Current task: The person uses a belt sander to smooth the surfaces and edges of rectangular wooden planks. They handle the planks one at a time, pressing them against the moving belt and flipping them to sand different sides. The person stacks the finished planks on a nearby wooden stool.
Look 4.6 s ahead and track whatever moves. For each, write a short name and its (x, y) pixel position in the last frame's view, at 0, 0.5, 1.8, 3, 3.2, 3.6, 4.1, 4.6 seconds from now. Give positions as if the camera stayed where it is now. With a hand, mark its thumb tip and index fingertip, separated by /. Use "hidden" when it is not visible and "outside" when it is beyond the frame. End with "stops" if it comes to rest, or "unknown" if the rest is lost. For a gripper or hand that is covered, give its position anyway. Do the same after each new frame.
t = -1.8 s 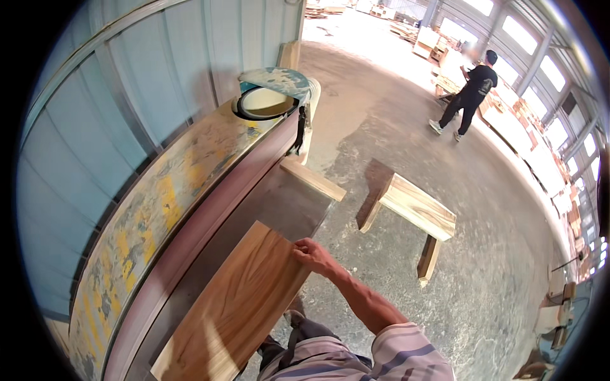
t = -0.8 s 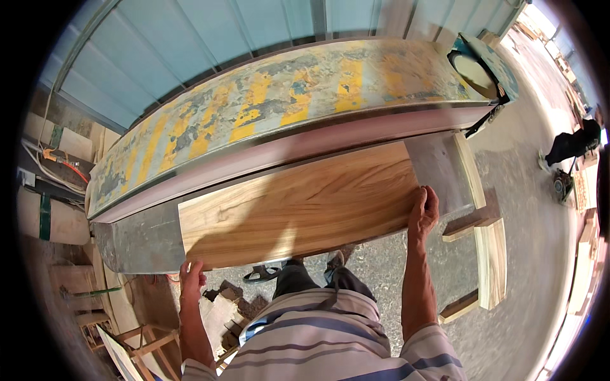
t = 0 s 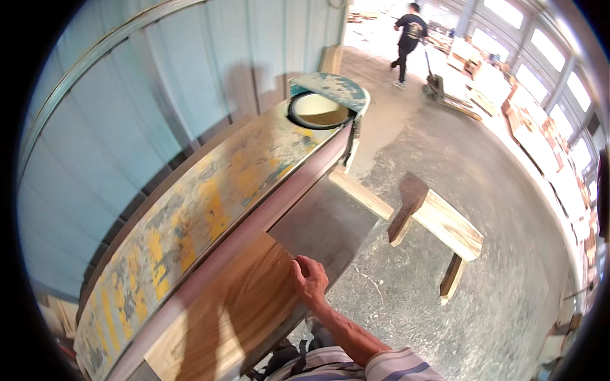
wooden plank with carved pattern: (229, 314) (248, 294) (242, 311) (258, 350) (260, 359) (265, 373) (305, 355) (396, 292)
left hand: outside outside outside outside outside outside outside/(231, 359) (367, 312)/(363, 296)
right hand: (296, 263)/(301, 258) (310, 243)/(314, 241) (329, 232)/(329, 231) (315, 305)/(317, 295) (323, 316)/(329, 313) (356, 330)/(355, 330) (438, 314)/(418, 315) (487, 307)/(473, 300)

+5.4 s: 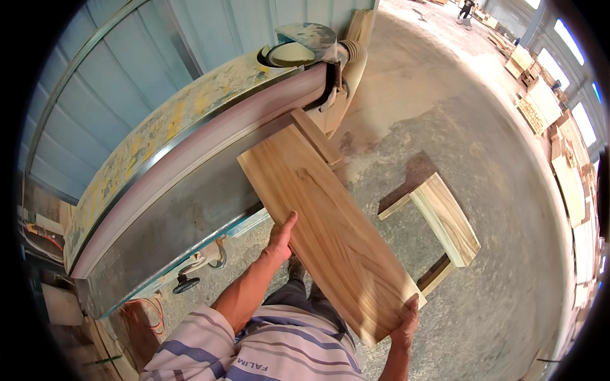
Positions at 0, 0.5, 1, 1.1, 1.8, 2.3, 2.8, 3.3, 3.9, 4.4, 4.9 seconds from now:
wooden plank with carved pattern: (326, 227) (322, 220) (316, 213) (316, 211) (313, 215) (313, 217) (320, 217) (316, 211) (316, 212) (313, 212) (324, 221)
left hand: (294, 215)/(296, 215) (299, 210)/(299, 215) (293, 202)/(294, 208) (293, 200)/(294, 205) (284, 199)/(291, 200) unknown
right hand: (419, 303)/(409, 293) (416, 294)/(404, 285) (411, 289)/(399, 281) (410, 288)/(399, 281) (399, 287)/(390, 282) (387, 285)/(382, 283) (406, 295)/(397, 287) (404, 288)/(395, 280) (398, 288)/(390, 281) (388, 282)/(380, 283) (405, 289)/(390, 285)

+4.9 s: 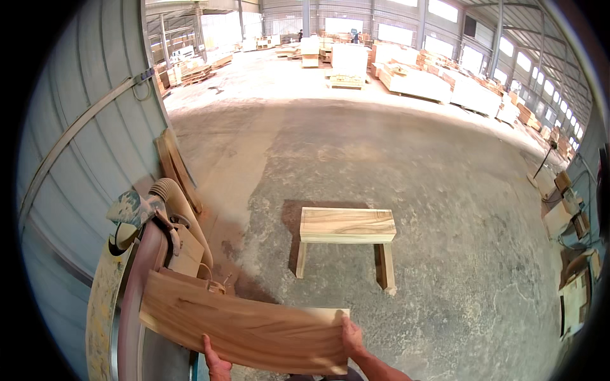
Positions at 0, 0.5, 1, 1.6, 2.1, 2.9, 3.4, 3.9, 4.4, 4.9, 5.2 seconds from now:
wooden plank with carved pattern: (240, 331) (212, 262) (296, 317) (293, 336) (298, 338) (306, 340) (324, 354) (324, 319) (342, 306) (298, 293) (288, 310)
left hand: (203, 335)/(213, 329) (217, 309)/(201, 295) (269, 343)/(263, 333) (265, 349)/(264, 341) (270, 350)/(269, 344) (277, 353)/(275, 348) (312, 361)/(317, 354) (299, 335)/(293, 322) (276, 280)/(297, 275) (227, 295)/(246, 277) (216, 317)/(233, 303)
right hand: (345, 315)/(335, 323) (349, 307)/(343, 309) (367, 282)/(339, 279) (349, 304)/(336, 298) (336, 325)/(345, 306) (384, 333)/(380, 330) (388, 348)/(378, 346) (374, 338)/(375, 322) (429, 370)/(426, 347) (435, 328)/(421, 326) (419, 316)/(406, 324)

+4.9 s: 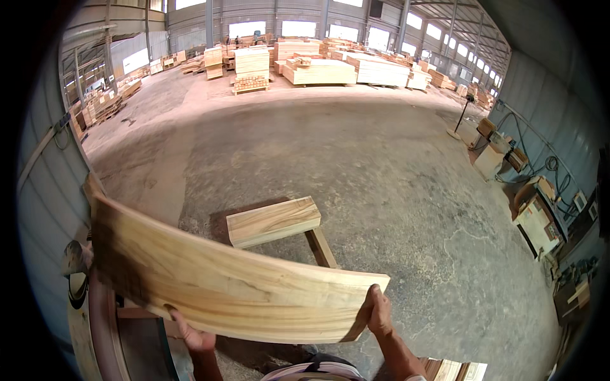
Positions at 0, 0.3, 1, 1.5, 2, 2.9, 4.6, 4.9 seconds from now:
wooden plank with carved pattern: (229, 291) (230, 311) (222, 353) (207, 348) (202, 346) stops
left hand: (170, 311)/(183, 290) (173, 338)/(184, 321) (198, 373)/(204, 366) (186, 363)/(191, 361) (188, 359)/(196, 360) (179, 360)/(185, 361) (186, 359)/(193, 359) (180, 359)/(187, 360)
right hand: (377, 288)/(363, 291) (356, 282)/(348, 293) (321, 283)/(315, 288) (301, 298)/(294, 299) (289, 301)/(287, 303) (284, 306)/(283, 309) (290, 303)/(289, 306) (285, 307)/(284, 308)

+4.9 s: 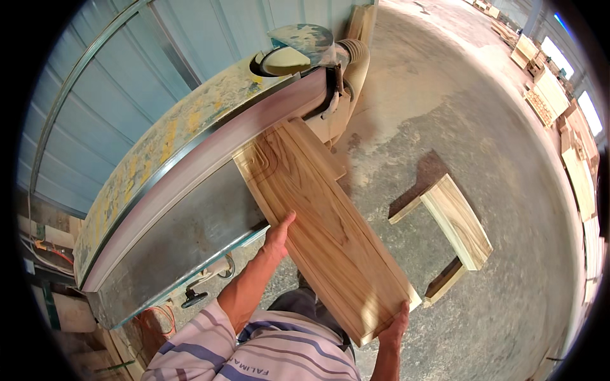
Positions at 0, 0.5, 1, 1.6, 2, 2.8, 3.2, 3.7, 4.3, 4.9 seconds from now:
wooden plank with carved pattern: (321, 229) (320, 231) (322, 229) (321, 226) (323, 229) (385, 181) (431, 277) (372, 284) (386, 306) (394, 314)
left hand: (294, 214)/(293, 215) (291, 215)/(293, 215) (288, 213)/(289, 213) (288, 210)/(291, 210) (285, 205)/(291, 206) (333, 184)/(335, 160) (390, 294)/(395, 277) (346, 274)/(352, 266) (352, 293)/(361, 282) (361, 299)/(364, 287)
right hand: (408, 303)/(401, 296) (408, 303)/(398, 295) (401, 301)/(394, 295) (398, 297)/(390, 293) (398, 295)/(389, 293) (403, 307)/(392, 301) (448, 320)/(440, 303) (438, 303)/(430, 291) (448, 342)/(442, 323) (403, 345)/(436, 336)

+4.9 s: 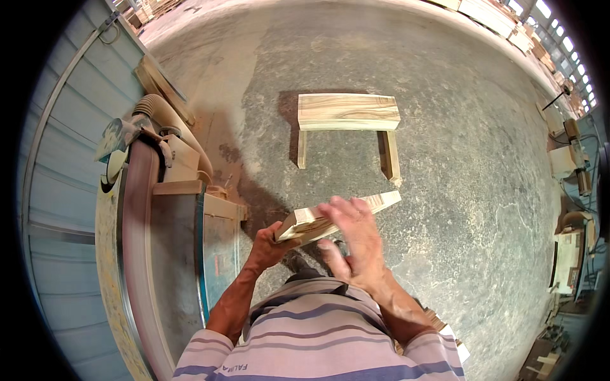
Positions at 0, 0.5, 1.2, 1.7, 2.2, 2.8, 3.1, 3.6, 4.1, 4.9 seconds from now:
wooden plank with carved pattern: (316, 226) (303, 193) (260, 195) (278, 234) (259, 230) (238, 230) (237, 231) (237, 230) (239, 228) (219, 124)
left hand: (299, 241)/(293, 232) (282, 223)/(278, 210) (188, 226)/(175, 210) (219, 249)/(227, 240) (220, 248)/(228, 244) (217, 242)/(226, 241) (213, 243)/(222, 242) (214, 244)/(222, 241) (211, 243)/(220, 239) (196, 184)/(211, 154)
right hand: (329, 241)/(335, 206) (393, 209)/(404, 196) (417, 207)/(398, 198) (421, 199)/(409, 194) (378, 197)/(370, 194) (348, 198)/(339, 197) (345, 198)/(338, 202) (346, 199)/(337, 204) (342, 199)/(334, 206) (380, 188)/(359, 192)

